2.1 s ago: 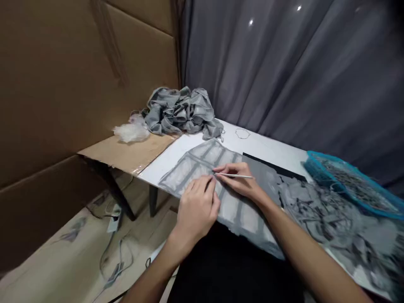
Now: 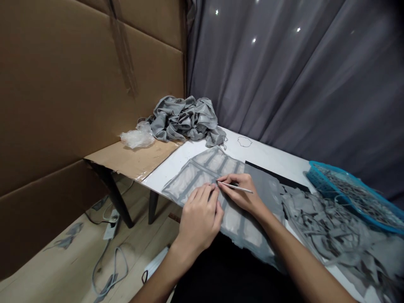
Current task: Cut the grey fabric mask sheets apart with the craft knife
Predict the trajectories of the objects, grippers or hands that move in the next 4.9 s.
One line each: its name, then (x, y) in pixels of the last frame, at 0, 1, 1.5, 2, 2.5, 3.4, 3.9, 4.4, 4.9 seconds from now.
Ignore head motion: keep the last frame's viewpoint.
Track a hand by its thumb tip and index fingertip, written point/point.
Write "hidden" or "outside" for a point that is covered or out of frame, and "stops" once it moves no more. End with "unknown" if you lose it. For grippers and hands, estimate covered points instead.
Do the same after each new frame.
white craft knife: (235, 187) (228, 195) (229, 181) (232, 185) (231, 185) (232, 185) (233, 186) (227, 193) (232, 179)
right hand: (220, 184)/(222, 191) (219, 185)/(218, 190) (219, 176)/(220, 181) (216, 183)/(219, 188) (217, 183)/(216, 187) (217, 183)/(219, 188) (217, 183)/(220, 189) (214, 187)/(214, 189) (215, 178)/(220, 184)

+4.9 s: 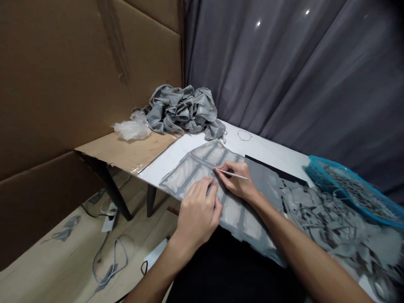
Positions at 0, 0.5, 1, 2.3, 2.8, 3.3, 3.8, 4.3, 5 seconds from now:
white craft knife: (231, 173) (228, 173) (218, 167) (219, 161) (218, 169) (217, 170) (212, 175) (217, 162) (216, 169)
left hand: (214, 196)/(219, 185) (216, 196)/(220, 185) (205, 189)/(205, 174) stops
right hand: (214, 172)/(219, 178) (211, 170)/(214, 175) (202, 170)/(209, 175) (204, 159)/(208, 166) (201, 171)/(208, 175) (201, 170)/(206, 176) (200, 170)/(200, 174) (202, 162)/(205, 169) (200, 168)/(205, 175)

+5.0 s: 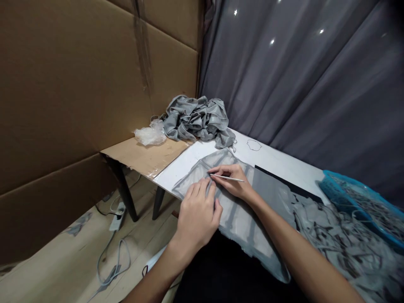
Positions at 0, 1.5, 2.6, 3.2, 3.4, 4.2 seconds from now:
white craft knife: (227, 178) (226, 168) (227, 178) (223, 184) (223, 180) (226, 178)
right hand: (212, 176)/(217, 183) (211, 167)/(215, 172) (212, 176)/(214, 182) (211, 179)/(207, 180) (210, 176)/(211, 180) (212, 177)/(214, 182)

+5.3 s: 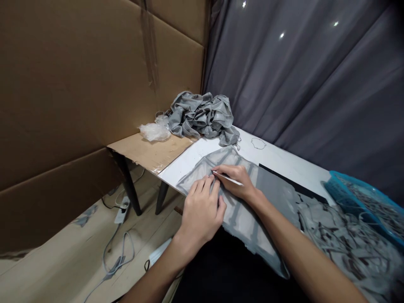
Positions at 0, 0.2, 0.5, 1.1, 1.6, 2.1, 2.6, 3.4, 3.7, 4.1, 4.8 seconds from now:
white craft knife: (228, 178) (226, 174) (229, 164) (224, 161) (218, 160) (218, 162) (215, 168) (218, 163) (218, 163) (216, 166) (214, 169)
left hand: (220, 195)/(219, 181) (219, 196)/(220, 182) (220, 195)/(221, 181) (222, 194)/(220, 183) (213, 183)/(210, 170) (214, 184)/(210, 171) stops
right hand: (215, 173)/(213, 178) (214, 170)/(215, 176) (214, 164)/(219, 170) (209, 165)/(215, 168) (202, 165)/(207, 167) stops

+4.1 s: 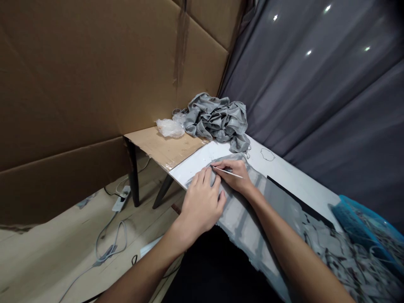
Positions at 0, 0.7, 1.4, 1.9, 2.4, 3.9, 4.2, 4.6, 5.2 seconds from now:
white craft knife: (227, 172) (224, 174) (230, 170) (226, 177) (229, 168) (227, 172) (229, 165) (230, 164) (324, 209)
right hand: (214, 169)/(215, 173) (212, 167)/(215, 172) (215, 167)/(217, 172) (214, 171)/(211, 171) (215, 164)/(216, 170) (214, 166)/(213, 172) (215, 163)/(217, 169) (214, 161)/(218, 168) (297, 201)/(300, 206)

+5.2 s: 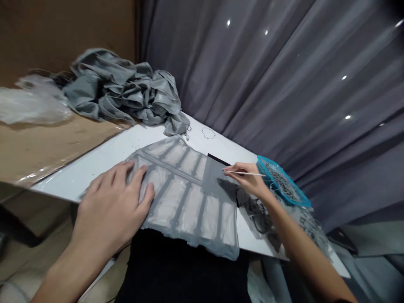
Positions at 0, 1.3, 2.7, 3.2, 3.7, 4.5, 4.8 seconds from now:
white craft knife: (245, 173) (248, 198) (259, 202) (261, 205) (259, 210) (254, 212) (254, 213)
left hand: (152, 184)/(147, 169) (137, 192)/(146, 166) (231, 213)/(240, 196) (237, 213)/(240, 198) (240, 212)/(245, 194) (237, 212)/(243, 197) (237, 212)/(241, 198)
right hand: (227, 173)/(231, 177) (237, 189)/(236, 194) (248, 196)/(246, 198) (250, 198)/(247, 199) (249, 200)/(244, 202) (249, 204)/(239, 202) (246, 198)/(240, 201)

